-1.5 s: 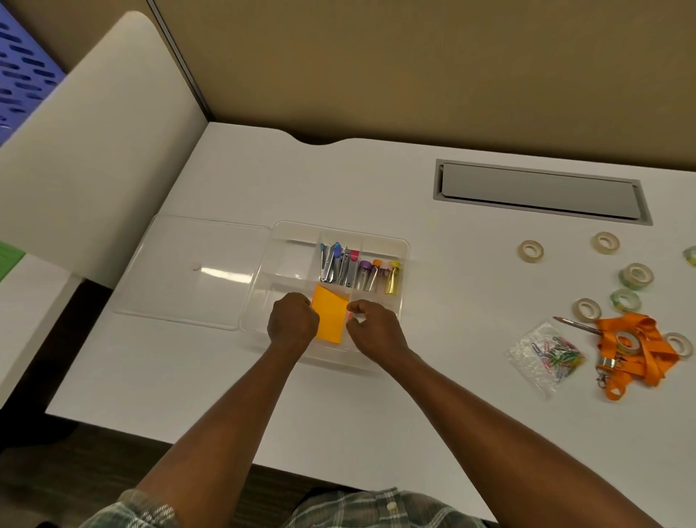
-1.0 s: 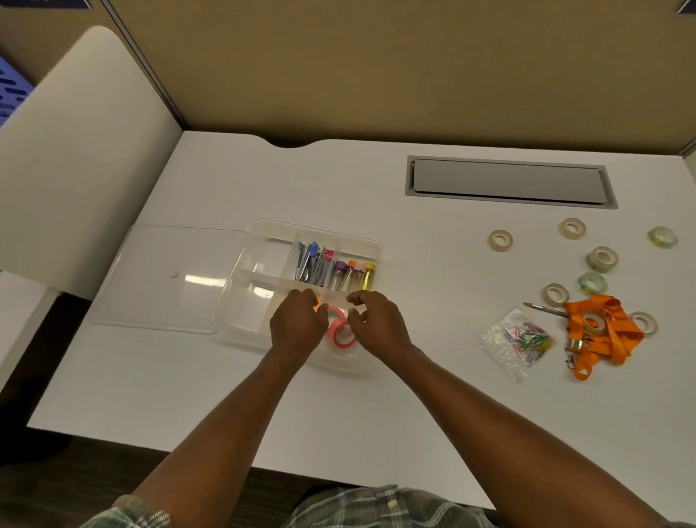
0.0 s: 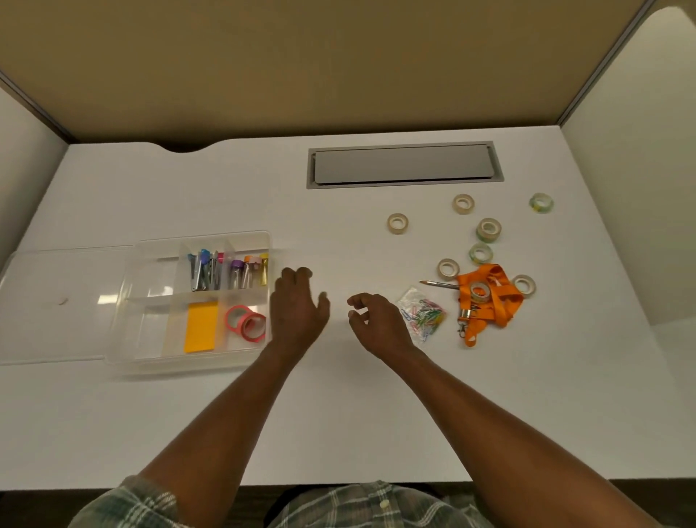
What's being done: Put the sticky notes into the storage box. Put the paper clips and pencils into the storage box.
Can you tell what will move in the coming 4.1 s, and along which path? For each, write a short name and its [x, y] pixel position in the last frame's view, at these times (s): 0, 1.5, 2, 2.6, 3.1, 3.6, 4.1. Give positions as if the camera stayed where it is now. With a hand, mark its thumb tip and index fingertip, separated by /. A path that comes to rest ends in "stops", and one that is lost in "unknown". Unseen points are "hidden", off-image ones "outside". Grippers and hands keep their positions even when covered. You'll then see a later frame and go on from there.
bag of colored paper clips: [421, 315] [391, 298] [296, 288] [168, 320] [199, 320] [198, 315] [196, 314]
short dark pencil: [439, 284] [427, 286] [337, 288] [226, 302] [220, 308] [209, 307] [202, 311]
left hand: [323, 297]/[308, 280] [383, 302]/[383, 303] [286, 290]/[285, 296] [162, 313]/[168, 315] [169, 326]/[160, 308] [190, 326]/[191, 320] [189, 319]/[186, 312]
right hand: [352, 312]/[350, 302] [450, 286]/[444, 284] [337, 293]/[337, 299] [222, 308]/[222, 309] [212, 310]/[216, 312] [202, 312]/[205, 313] [195, 312]/[196, 318]

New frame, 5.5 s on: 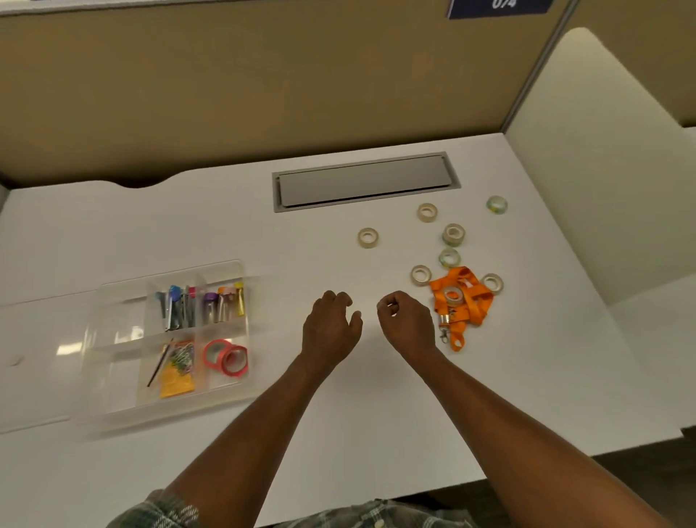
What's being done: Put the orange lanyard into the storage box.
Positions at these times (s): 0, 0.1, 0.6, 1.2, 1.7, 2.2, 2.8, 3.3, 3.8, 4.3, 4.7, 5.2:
orange lanyard: [455, 314] [455, 314] [445, 305] [407, 330] [391, 266] [387, 269] [386, 273] [391, 270] [374, 261] [316, 315] [306, 320] [285, 298]
orange lanyard: [473, 295] [473, 295] [473, 295] [439, 290] [430, 312] [431, 295] [443, 236] [430, 197] [387, 189] [345, 126] [327, 105] [295, 237]
left hand: [360, 312]/[351, 302] [379, 316]/[370, 307] [422, 331]/[411, 325] [414, 297]/[420, 310] [389, 248]/[395, 249] [384, 242]/[391, 241] [379, 228]/[386, 229] [385, 215]/[395, 219] [364, 164]/[356, 167] [309, 222]/[299, 217] [305, 242]/[299, 248] [271, 191]/[256, 199]
right hand: [387, 304]/[387, 306] [413, 306]/[414, 306] [443, 327]/[455, 313] [420, 310]/[418, 310] [444, 294]/[442, 293] [438, 308]/[441, 307] [458, 209]/[462, 207] [440, 186]/[443, 173] [396, 182]/[390, 166] [363, 59]/[358, 45] [347, 30]/[343, 13] [352, 242]/[357, 231]

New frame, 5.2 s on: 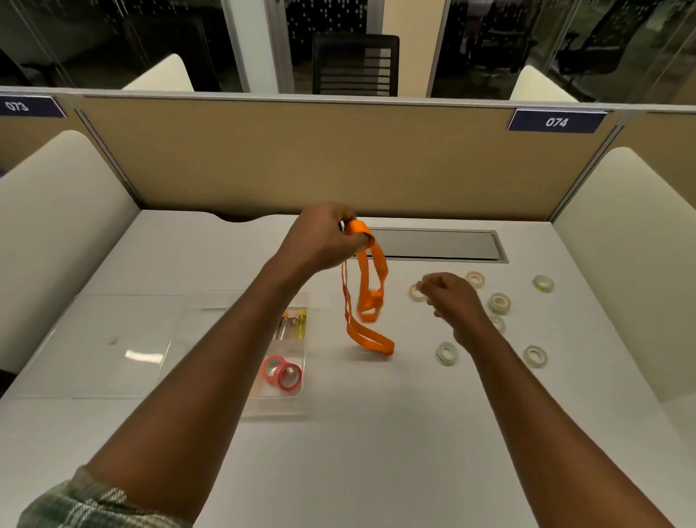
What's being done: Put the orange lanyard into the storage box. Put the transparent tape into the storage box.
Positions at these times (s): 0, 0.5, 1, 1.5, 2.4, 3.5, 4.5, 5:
orange lanyard: [353, 321] [341, 310] [339, 273] [322, 260] [260, 280] [215, 318] stops
orange lanyard: [371, 272] [357, 272] [340, 250] [327, 245] [265, 274] [217, 314] stops
left hand: [368, 233]/[355, 237] [358, 232]/[346, 234] [273, 257]/[274, 245] [305, 307]/[304, 288] [234, 278]/[236, 277] [212, 285]/[211, 300] [339, 296]/[335, 309] [455, 344]/[444, 343]
right hand: [415, 284]/[419, 278] [315, 287]/[329, 266] [347, 273]/[336, 281] [336, 215]/[321, 216] [288, 286]/[287, 282] [240, 317]/[244, 322] [350, 323]/[350, 327] [462, 357]/[465, 353]

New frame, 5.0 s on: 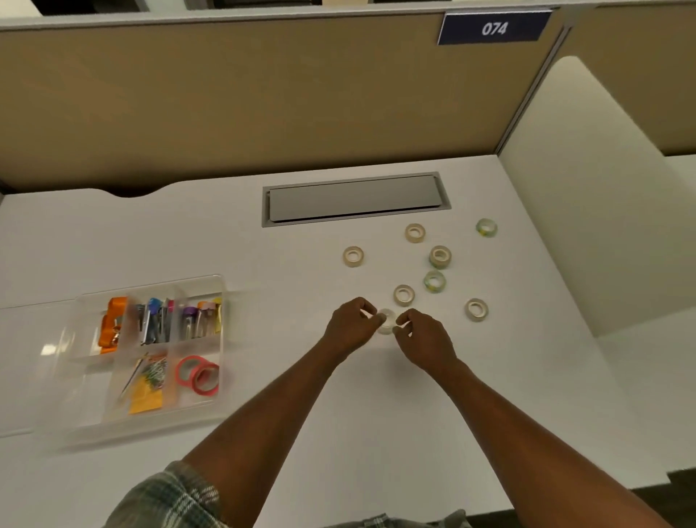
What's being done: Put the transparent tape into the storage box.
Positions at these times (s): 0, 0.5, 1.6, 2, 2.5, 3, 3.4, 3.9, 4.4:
greenish clear tape roll: [386, 321] [384, 335] [270, 319] [167, 330] [95, 388] [94, 392] stops
clear tape roll: [403, 295] [404, 298] [281, 318] [172, 329] [140, 354] [113, 376] [92, 393] stops
left hand: [387, 317]/[377, 316] [392, 351]/[378, 334] [277, 323]/[266, 308] [180, 334]/[165, 316] [101, 397]/[90, 374] [99, 385]/[89, 362] [201, 332]/[193, 311] [385, 329]/[382, 308] [439, 330]/[439, 300]
right hand: [397, 328]/[402, 321] [410, 320]/[408, 303] [273, 312]/[275, 316] [213, 336]/[222, 321] [199, 369]/[206, 329] [194, 368]/[203, 324] [256, 352]/[269, 313] [423, 342]/[442, 313] [467, 341]/[485, 311]

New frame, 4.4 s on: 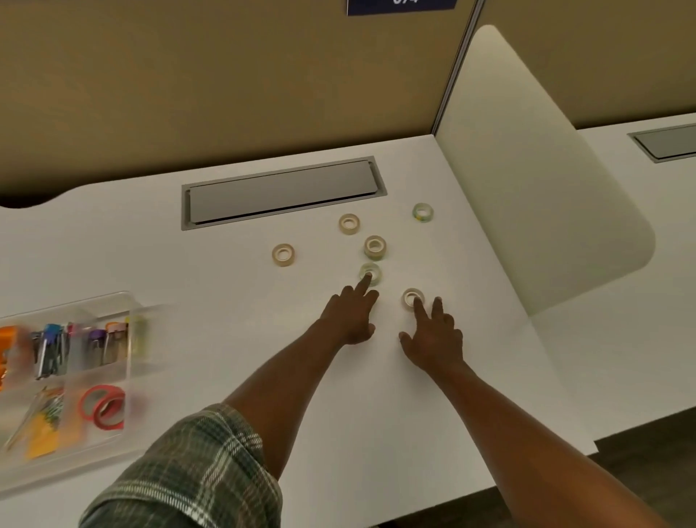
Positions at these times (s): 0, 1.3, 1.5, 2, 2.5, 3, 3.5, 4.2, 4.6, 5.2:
greenish clear tape roll: [370, 273] [186, 353] [97, 365] outside outside outside stops
clear tape roll: [413, 298] [203, 347] [116, 357] outside outside outside stops
clear tape roll: [284, 255] [284, 255] [284, 255] [284, 255] [284, 255] [284, 255] [284, 255] [284, 253] [282, 276] [243, 323]
clear tape roll: [374, 245] [374, 245] [374, 245] [374, 245] [374, 245] [374, 245] [374, 245] [375, 244] [354, 273] [264, 315]
left hand: [372, 326]/[373, 294] [163, 351]/[168, 340] [58, 368]/[67, 354] outside outside [21, 352]/[32, 359] [235, 279]/[233, 285] [303, 290]/[293, 272] [290, 293]/[286, 285] [225, 321]/[220, 315]
right hand: [403, 334]/[420, 301] [197, 340]/[192, 339] [101, 355]/[96, 353] outside outside [57, 343]/[56, 347] [263, 284]/[265, 288] [354, 276]/[363, 260] [351, 276]/[348, 265] [263, 315]/[264, 299]

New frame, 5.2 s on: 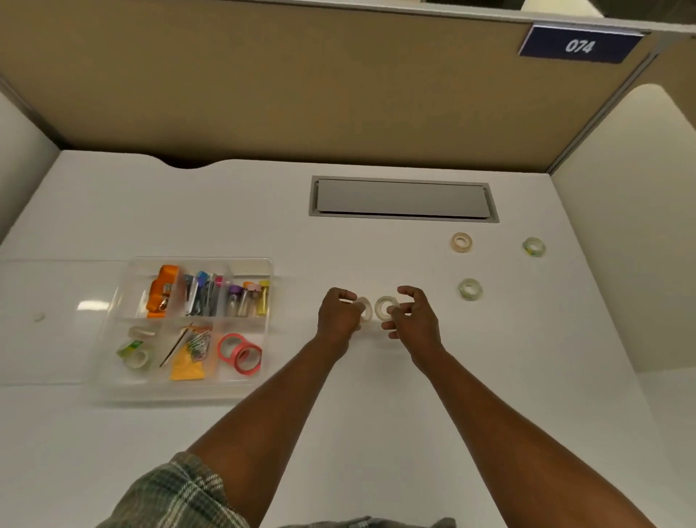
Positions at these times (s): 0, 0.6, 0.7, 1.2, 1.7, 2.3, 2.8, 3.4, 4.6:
clear tape roll: [363, 310] [183, 320] [151, 335] [136, 352] [121, 370] [121, 370] [121, 370] hidden hidden
clear tape roll: [386, 308] [214, 314] [180, 327] [130, 342] hidden hidden hidden hidden hidden
greenish clear tape roll: [470, 288] [470, 288] [470, 288] [470, 288] [470, 288] [470, 288] [470, 288] [474, 292] [503, 304]
greenish clear tape roll: [534, 247] [534, 247] [534, 247] [534, 247] [534, 247] [534, 247] [534, 247] [534, 247] [505, 306]
left hand: [357, 305]/[352, 298] [163, 325]/[165, 318] [131, 333]/[132, 328] [100, 352]/[98, 350] [137, 321]/[144, 324] [303, 294]/[304, 299] [423, 296]/[421, 301] [476, 306]/[477, 274] [451, 268]/[456, 250]
right hand: [390, 308]/[393, 293] [209, 311]/[211, 310] [178, 319]/[182, 319] [127, 345]/[132, 338] [168, 321]/[169, 323] [322, 304]/[317, 306] [458, 302]/[451, 303] [519, 281]/[528, 268] [496, 309]/[505, 309]

